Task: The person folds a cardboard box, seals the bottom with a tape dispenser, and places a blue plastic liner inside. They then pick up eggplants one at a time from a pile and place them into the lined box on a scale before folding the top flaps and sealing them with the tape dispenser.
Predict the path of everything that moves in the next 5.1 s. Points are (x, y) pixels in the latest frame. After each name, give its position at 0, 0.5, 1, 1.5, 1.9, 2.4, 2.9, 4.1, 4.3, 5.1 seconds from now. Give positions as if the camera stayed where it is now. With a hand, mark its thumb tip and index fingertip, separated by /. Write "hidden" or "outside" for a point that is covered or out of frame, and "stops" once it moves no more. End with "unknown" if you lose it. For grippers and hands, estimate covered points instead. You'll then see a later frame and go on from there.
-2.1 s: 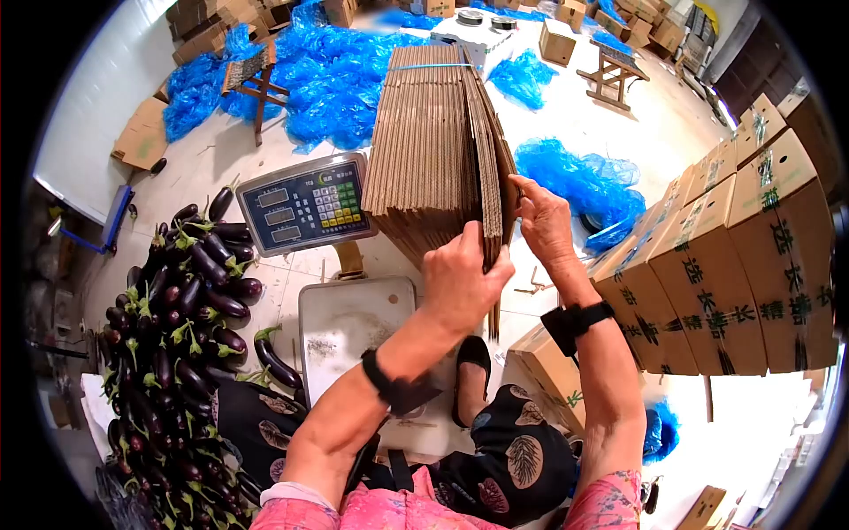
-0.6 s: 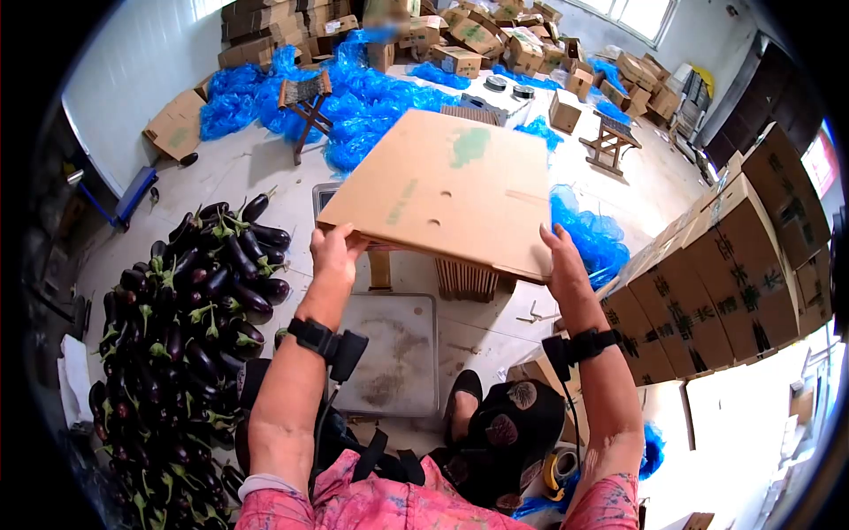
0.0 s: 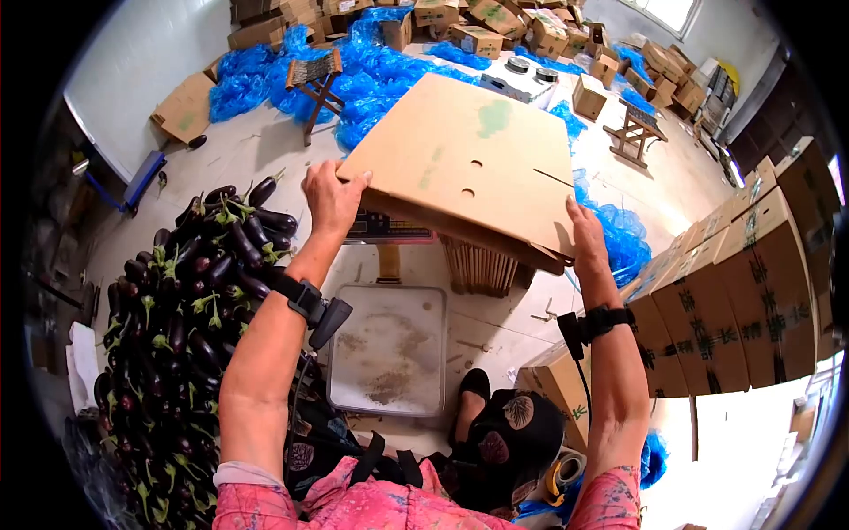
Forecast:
cardboard box with green print: (464, 162) (411, 121) (302, 217) (253, 360) (333, 361) (326, 373) (330, 367) (317, 334) (306, 351) (343, 343)
flattened cardboard carton: (458, 232) (451, 178) stops
reddish purple eggplant: hidden hidden hidden hidden (279, 461) (247, 447) (239, 449) (247, 438) stops
left hand: (366, 176)/(342, 167) (253, 119)/(251, 105) (63, 252)/(71, 228) (119, 269)/(127, 238) (273, 410)/(257, 394) (254, 448)/(238, 431) (261, 417)/(249, 402) (280, 400)/(282, 404) (237, 298)/(252, 287) (259, 268)/(268, 234)
right hand: (567, 197)/(566, 202) (604, 190)/(567, 182) (432, 281)/(539, 139) (425, 366)/(421, 316) (392, 388)/(402, 382) (355, 389)/(355, 358) (358, 386)/(357, 352) (358, 378)/(356, 342) (340, 396)/(339, 358) (433, 304)/(443, 305)

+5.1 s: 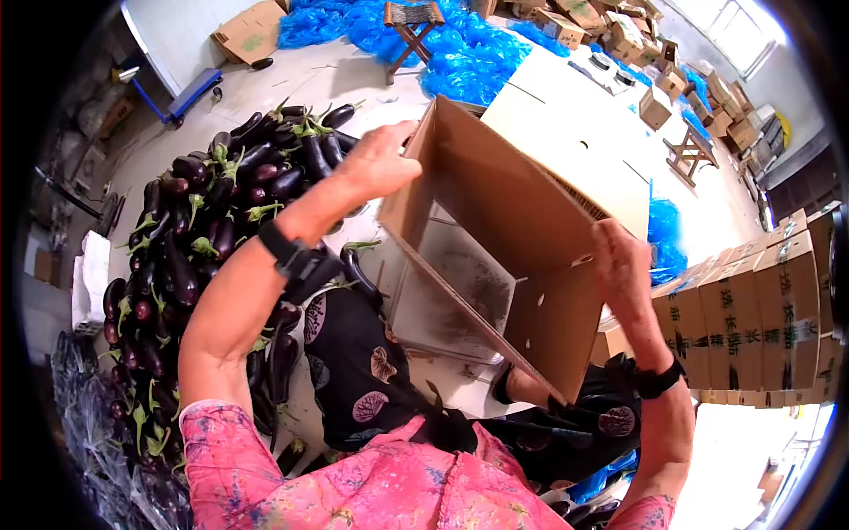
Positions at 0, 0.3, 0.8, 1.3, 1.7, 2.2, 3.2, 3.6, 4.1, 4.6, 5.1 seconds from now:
cardboard box with green print: (494, 252) (468, 251) (468, 253) (473, 245) (459, 255) (468, 267) (451, 266) (458, 266) (464, 271) (476, 272) (465, 266)
yellow tape dispenser: hidden hidden hidden hidden hidden hidden (543, 420) (562, 405) (564, 364) (679, 297) (544, 215)
left hand: (407, 161)/(421, 131) (403, 224)/(412, 172) (382, 222)/(408, 205) (405, 178)/(395, 167) (394, 146)/(421, 154) (427, 185)/(436, 184) (434, 176)/(431, 178) (436, 178)/(434, 176) (441, 188)/(436, 183) stops
right hand: (594, 228)/(596, 233) (597, 209)/(600, 185) (473, 245)/(442, 215) (527, 218)/(548, 200) (468, 297)/(486, 234) (528, 271)/(534, 230) (562, 413)/(562, 410) (574, 412)/(578, 401) (575, 377)/(580, 367) (687, 312)/(675, 297) (521, 255)/(549, 206)

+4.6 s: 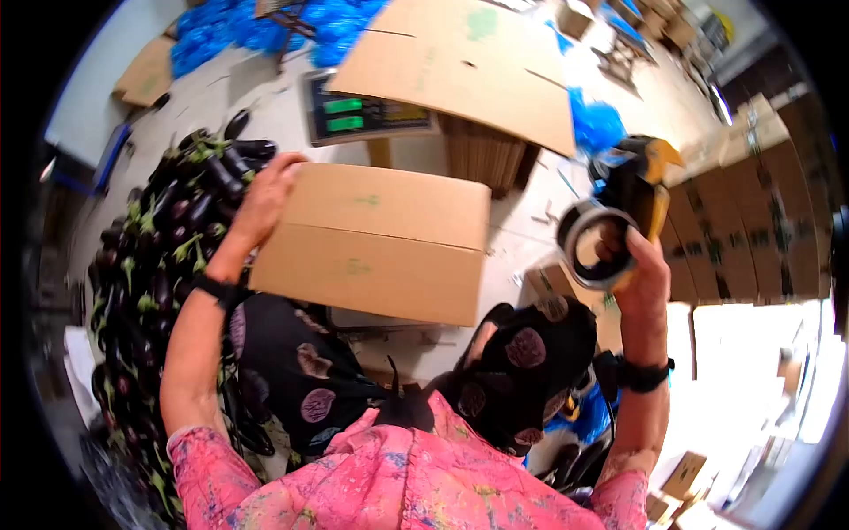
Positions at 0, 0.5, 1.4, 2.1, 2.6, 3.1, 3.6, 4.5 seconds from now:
cardboard box with green print: (374, 242) (354, 242) (267, 249) (267, 249) (267, 249) (267, 249) (267, 249) (329, 238)
yellow tape dispenser: (621, 212) (363, 168) (336, 200) (341, 196) (360, 191) (338, 192) (338, 206) (337, 209)
left hand: (293, 172)/(302, 168) (294, 170)/(300, 166) (253, 189)/(284, 207) (274, 204)/(297, 201) (273, 200)/(303, 206) (302, 203)/(313, 212) (208, 209)/(216, 205) (275, 207)/(292, 219)
right hand: (636, 231)/(616, 213) (343, 230)/(375, 152) (337, 241)/(341, 180) (336, 242)/(347, 181) (359, 243)/(359, 175) (326, 243)/(345, 179) (344, 255)/(350, 188) (346, 242)/(347, 193)

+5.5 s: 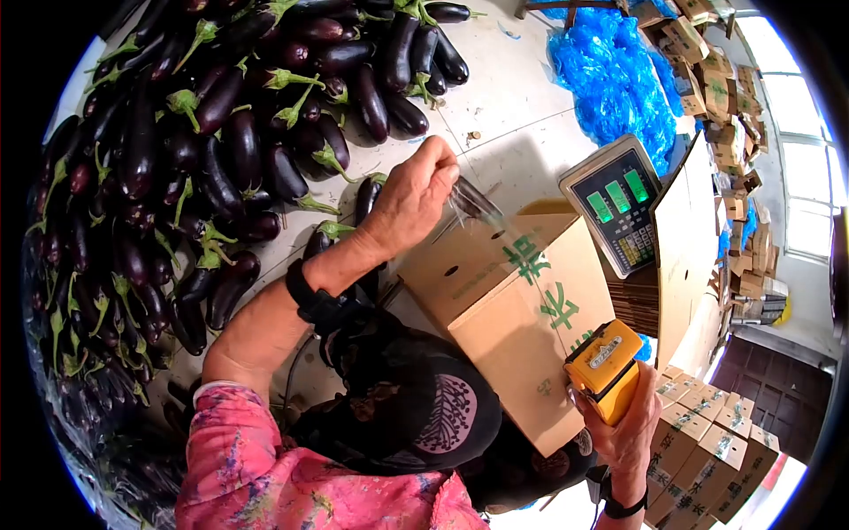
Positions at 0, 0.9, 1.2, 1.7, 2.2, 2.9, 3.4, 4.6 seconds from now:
cardboard box with green print: (515, 318) (523, 318) (523, 322) (529, 319) (525, 319) (548, 363) (569, 378) (575, 384)
yellow tape dispenser: (606, 371) (591, 366) (595, 373) (608, 382) (611, 380) (601, 364) (598, 432) (585, 439)
left hand: (458, 173)/(454, 179) (478, 247)/(480, 231) (465, 223)/(458, 215) (546, 222)/(544, 219) (530, 230)/(537, 223) (595, 278)/(604, 238) (589, 277)/(596, 262) (599, 279)/(610, 249)
right hand: (580, 398)/(625, 363) (577, 400)/(615, 363) (578, 402)/(618, 367) (591, 411)/(629, 366) (593, 410)/(628, 365) (600, 403)/(632, 377) (591, 458)/(620, 437) (579, 459)/(607, 440)

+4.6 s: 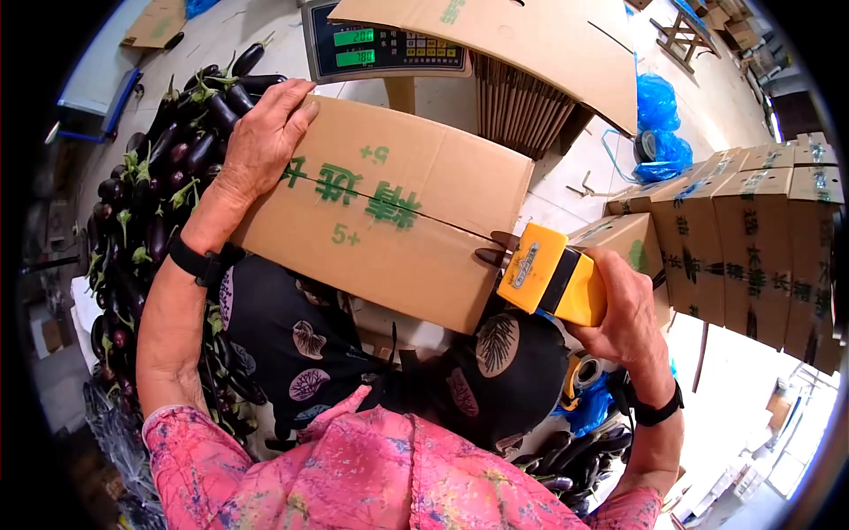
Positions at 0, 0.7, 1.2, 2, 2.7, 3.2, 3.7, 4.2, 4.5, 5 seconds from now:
cardboard box with green print: (382, 209) (384, 209) (387, 212) (382, 202) (340, 224) (321, 263) (360, 278) (385, 260) (385, 263) (393, 261)
flattened cardboard carton: (517, 26) (517, 26) (517, 26) (517, 26) (517, 26) (517, 26) (517, 26) (517, 26) (517, 26) outside
yellow tape dispenser: (549, 276) (539, 271) (528, 261) (540, 251) stops
left hand: (311, 111)/(311, 84) (308, 109)/(312, 83) (308, 107)/(315, 85) (301, 98)/(298, 75) (190, 167)/(208, 159) (236, 217)/(242, 156) (300, 207)/(304, 184) (299, 187)/(307, 196) (300, 195)/(328, 204) (300, 187)/(331, 201)
right hand: (565, 311)/(582, 258) (541, 292)/(556, 257) (560, 281)/(566, 267) (505, 222)/(510, 230) (495, 179)/(472, 156) (348, 398)/(327, 389) (421, 212)/(453, 173) (496, 192)/(480, 203) (478, 175)/(488, 164) (494, 20)/outside

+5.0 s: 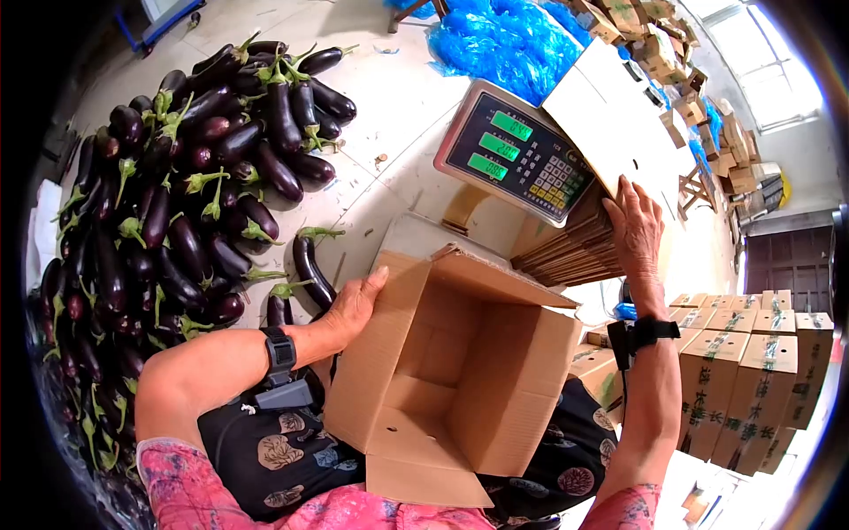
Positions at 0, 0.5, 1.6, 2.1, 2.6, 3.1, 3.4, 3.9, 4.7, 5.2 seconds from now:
cardboard box with green print: (451, 371) (445, 381) (432, 367) (442, 351) stops
blue plastic liner bag: (512, 413) (512, 413) (512, 413) (505, 415) (499, 416) (648, 477) (680, 492) (636, 424) (562, 437) (557, 448)
left hand: (381, 270)/(393, 287) (389, 268)/(410, 283) (374, 265)/(384, 281) (362, 253)/(360, 257) (458, 298)/(443, 283) outside/(671, 452) outside/(596, 519) (490, 437)/(508, 375) (507, 509)/(498, 508) (525, 527)/(511, 459)
right hand: (613, 201)/(624, 179) (567, 357)/(566, 340) (518, 292)/(507, 293) (596, 398)/(590, 407) (492, 416)/(494, 420) (672, 483)/(674, 465) (759, 480)/(758, 475) (660, 444)/(668, 421) (613, 439)/(604, 420) (549, 462)/(559, 441)

